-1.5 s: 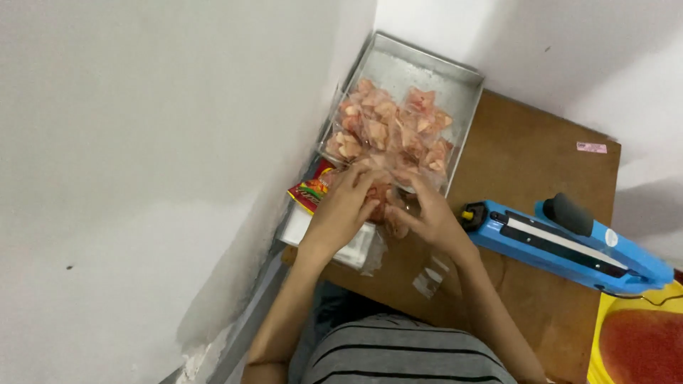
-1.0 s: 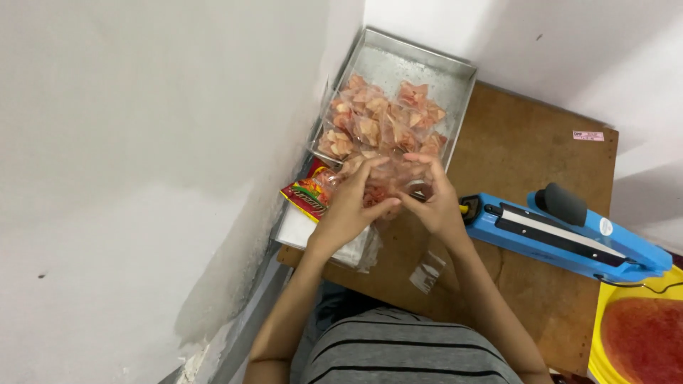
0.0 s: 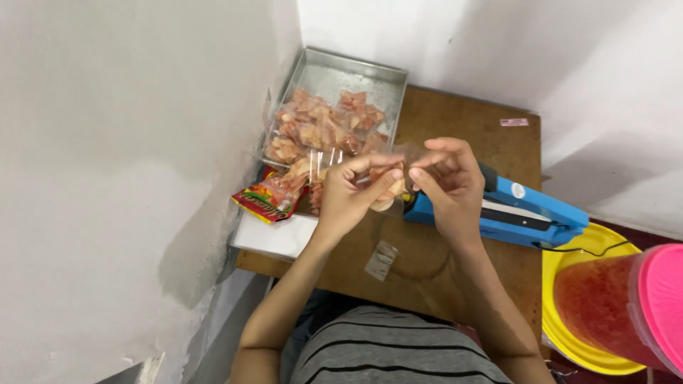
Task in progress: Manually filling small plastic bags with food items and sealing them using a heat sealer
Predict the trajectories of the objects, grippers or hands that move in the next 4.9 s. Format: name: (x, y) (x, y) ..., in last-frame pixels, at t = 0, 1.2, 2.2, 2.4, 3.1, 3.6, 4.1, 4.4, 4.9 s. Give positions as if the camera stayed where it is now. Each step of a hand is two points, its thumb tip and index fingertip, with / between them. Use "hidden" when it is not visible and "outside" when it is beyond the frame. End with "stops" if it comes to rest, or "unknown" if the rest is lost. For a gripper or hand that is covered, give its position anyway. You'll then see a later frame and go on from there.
small clear bag of pale orange chips: (391, 183) (548, 223) (485, 239) (485, 241) (547, 219) (562, 220) (565, 216) (549, 237) (493, 253)
left hand: (401, 173)/(401, 157) (567, 196)/(566, 179) (528, 152)/(534, 150) (523, 215)/(517, 221) (577, 202)/(587, 194) (585, 188)/(594, 186) (569, 180)/(577, 173) (563, 220)/(570, 199) (501, 240)/(502, 218)
right hand: (410, 167)/(428, 142) (526, 246)/(552, 221) (484, 257)/(489, 227) (482, 258)/(487, 229) (560, 217)/(566, 212) (605, 199)/(600, 208) (600, 194)/(589, 188) (571, 206)/(568, 197) (485, 261)/(497, 234)

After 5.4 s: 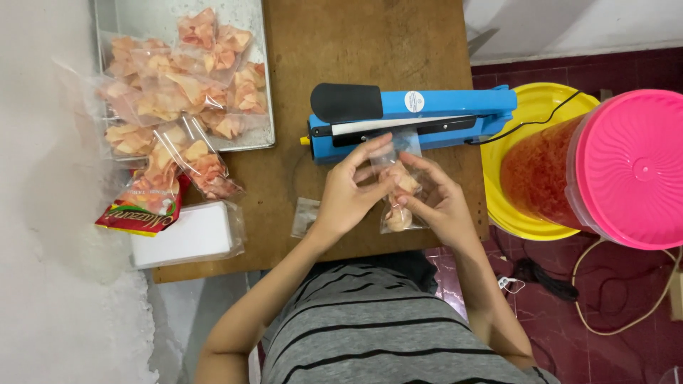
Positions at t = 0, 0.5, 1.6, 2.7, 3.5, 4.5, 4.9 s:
small clear bag of pale orange chips: (398, 188) (400, 174) (403, 165) (406, 161) stops
left hand: (400, 178)/(390, 132) (396, 174)/(391, 137) (389, 31)/(394, 7) (364, 61)/(355, 55) (358, 73)/(355, 76) (357, 74)/(353, 74) (355, 73)/(347, 69)
right hand: (398, 198)/(407, 157) (396, 188)/(405, 147) (401, 175)/(407, 144) (402, 170)/(413, 142) (409, 175)/(419, 146) (403, 174)/(404, 145) (400, 174)/(399, 145)

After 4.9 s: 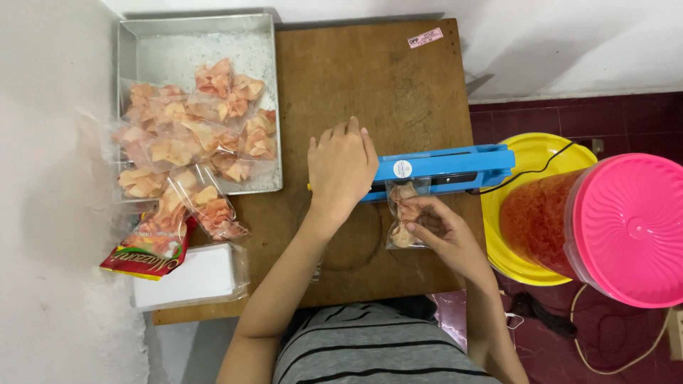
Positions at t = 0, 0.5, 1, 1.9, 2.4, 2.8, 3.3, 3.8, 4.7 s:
small clear bag of pale orange chips: (407, 212) (406, 216) (407, 218) (451, 238) (421, 279) (351, 309) (309, 315) (283, 299) (308, 246)
clear plastic offcut strip: hidden hidden hidden hidden hidden hidden (299, 289) (217, 293) (285, 226)
left hand: (362, 133)/(354, 126) (366, 133)/(362, 124) (399, 120)/(409, 101) (386, 124)/(417, 112) (366, 237)/(400, 215) (308, 277)/(336, 229) (276, 317)/(306, 259) (225, 281)/(226, 266) (279, 215)/(285, 202)
right hand: (404, 227)/(402, 199) (402, 228)/(399, 203) (401, 227)/(400, 203) (444, 269)/(449, 246) (429, 320)/(419, 311) (371, 339)/(356, 348) (341, 332)/(328, 341) (327, 308)/(312, 310) (325, 271)/(312, 263)

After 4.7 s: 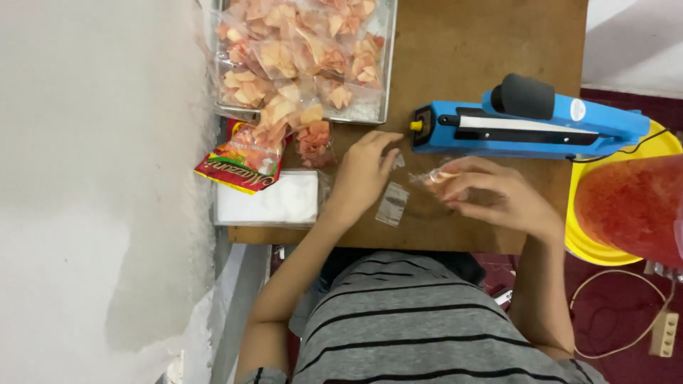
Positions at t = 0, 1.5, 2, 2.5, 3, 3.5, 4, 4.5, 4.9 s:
small clear bag of pale orange chips: (438, 181) (441, 175) (441, 177) (433, 178) (437, 173) (438, 173) (441, 174) (444, 177) (408, 143)
left hand: (394, 149)/(401, 136) (416, 118)/(417, 117) (410, 125)/(408, 116) (409, 122)/(410, 117) (408, 119)/(409, 116) (411, 119)/(413, 121) (412, 119)/(414, 121) (409, 119)/(413, 116) (369, 110)/(389, 112)
right hand: (449, 209)/(444, 198) (433, 178)/(432, 174) (434, 179)/(432, 175) (425, 180)/(419, 175) (423, 179)/(419, 173) (425, 180)/(422, 174) (429, 178)/(425, 175) (432, 189)/(433, 179) (399, 160)/(408, 138)

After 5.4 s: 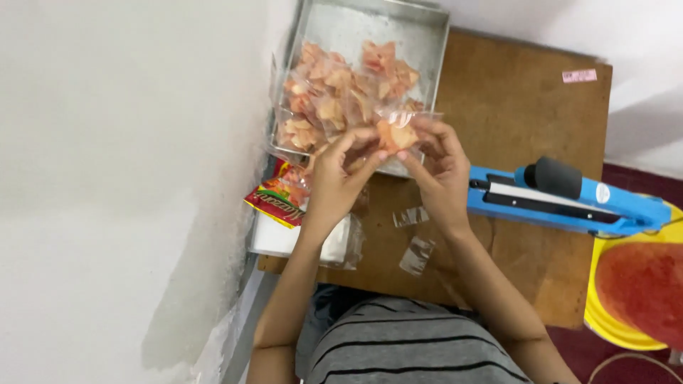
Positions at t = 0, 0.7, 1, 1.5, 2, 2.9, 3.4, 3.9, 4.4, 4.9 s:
small clear bag of pale orange chips: (397, 132) (398, 96) stops
small clear bag of reddish chips: (356, 181) (359, 182) (374, 179) (441, 227) (475, 257) (508, 244) (508, 239) (514, 240) stops
blue heat sealer: (563, 202) (563, 202) (563, 202) (563, 202) (563, 202) (563, 202) (563, 202) (563, 200) (550, 199) (543, 199)
left hand: (389, 152)/(381, 135) (351, 158)/(342, 119) (367, 168)/(370, 136) (468, 231)/(473, 218) (522, 253)/(522, 254) (529, 220)/(532, 226) (533, 230)/(516, 236) (644, 136)/(629, 122) (572, 130)/(554, 122) (527, 137)/(518, 135)
right hand: (400, 152)/(422, 120) (388, 168)/(390, 136) (383, 179)/(385, 166) (468, 225)/(467, 218) (532, 252)/(522, 252) (526, 271)/(551, 241) (526, 255)/(543, 227) (538, 250)/(547, 225) (545, 249)/(552, 223) (542, 245)/(550, 221)

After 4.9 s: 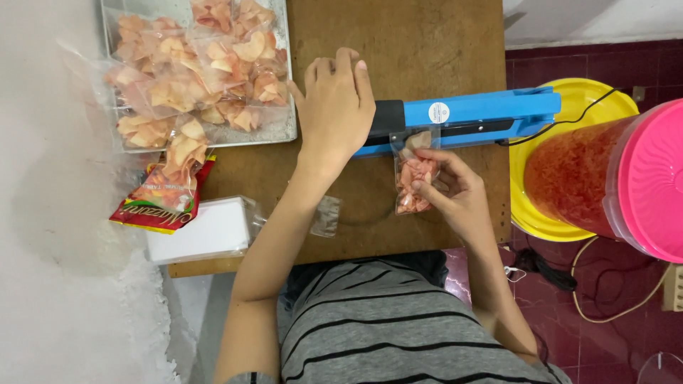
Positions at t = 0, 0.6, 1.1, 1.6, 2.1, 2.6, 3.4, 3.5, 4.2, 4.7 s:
small clear bag of reddish chips: (416, 175) (419, 173) (420, 170) (420, 170) (420, 169) (419, 168) (418, 170) (418, 171) (457, 194) (513, 216)
left hand: (358, 69)/(357, 66) (354, 69)/(359, 73) (354, 72)/(363, 69) (354, 73)/(366, 70) (357, 73)/(369, 71) (356, 72)/(370, 72) (379, 40)/(388, 23) (394, 24)/(407, 4) (302, 31)/(319, 4) (347, 192)/(354, 194)
right hand: (414, 184)/(418, 155) (417, 183)/(423, 153) (417, 182)/(423, 152) (418, 181)/(422, 153) (414, 179)/(424, 145) (413, 180)/(422, 146) (417, 183)/(421, 153) (416, 184)/(421, 154) (452, 224)/(463, 195) (498, 241)/(523, 226)

